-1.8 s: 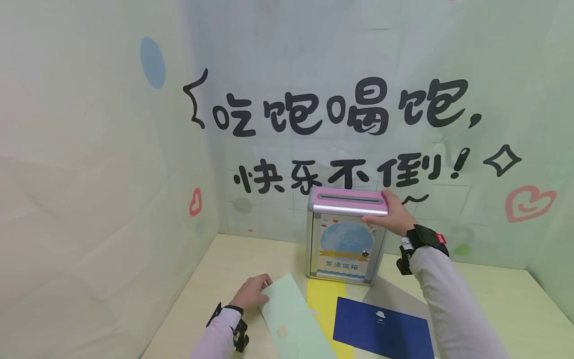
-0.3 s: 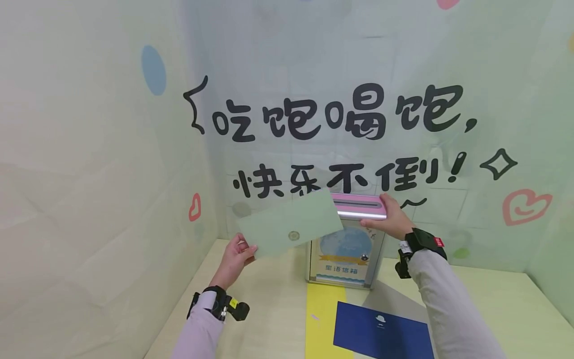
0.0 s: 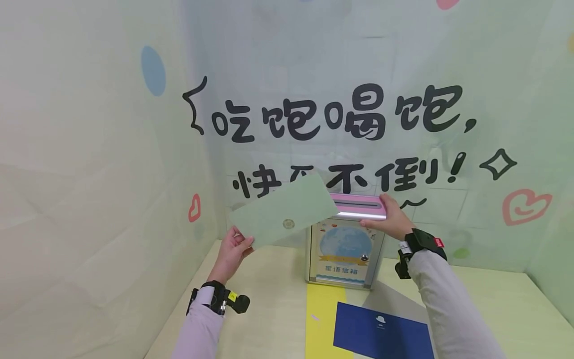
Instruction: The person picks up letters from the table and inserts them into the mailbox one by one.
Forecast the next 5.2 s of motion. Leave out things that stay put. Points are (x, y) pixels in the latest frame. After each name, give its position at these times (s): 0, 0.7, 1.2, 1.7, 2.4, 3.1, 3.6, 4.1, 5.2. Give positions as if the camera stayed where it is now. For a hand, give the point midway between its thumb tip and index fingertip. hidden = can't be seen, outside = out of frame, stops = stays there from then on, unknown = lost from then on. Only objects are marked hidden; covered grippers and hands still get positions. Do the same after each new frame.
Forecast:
pale green envelope: (284, 209) (281, 185) (294, 190) (299, 186) (310, 181) (327, 185) (332, 182) (336, 181) (347, 191)
left hand: (249, 233) (244, 213) (250, 201) (254, 190) (262, 173) (287, 169) (296, 164) (305, 158) (330, 175)

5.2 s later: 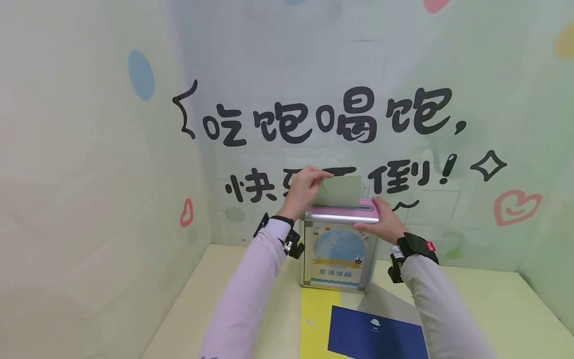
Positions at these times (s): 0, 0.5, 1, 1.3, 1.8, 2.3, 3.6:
left hand: (322, 178) (324, 188) (321, 190) (298, 197) (237, 212) (245, 239) (276, 262)
right hand: (353, 212) (353, 211) (353, 211) (356, 210) (388, 224) (397, 248) (377, 312)

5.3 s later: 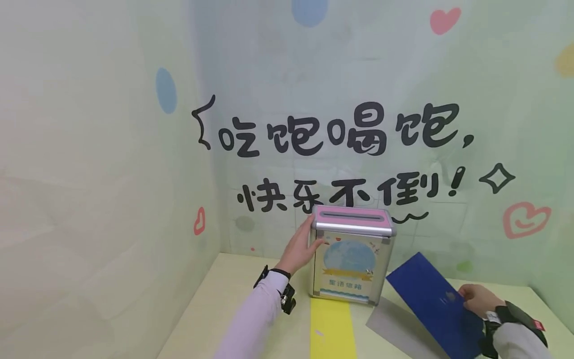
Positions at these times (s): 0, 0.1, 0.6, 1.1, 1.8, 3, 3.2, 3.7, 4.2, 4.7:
dark blue envelope: hidden hidden hidden (450, 205) (425, 176) (367, 175) (364, 176) (360, 189) hidden hidden

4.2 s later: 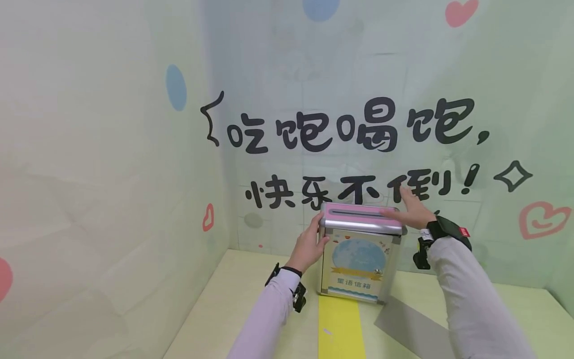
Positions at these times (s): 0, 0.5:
right hand: (383, 198) (403, 208)

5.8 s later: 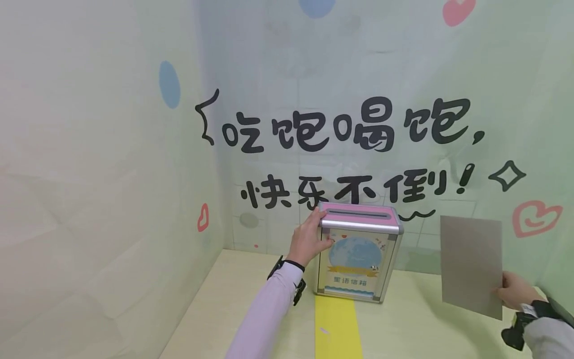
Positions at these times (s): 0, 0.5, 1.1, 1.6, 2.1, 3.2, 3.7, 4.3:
gray envelope: hidden hidden (445, 181) (413, 167) (379, 171) hidden hidden hidden

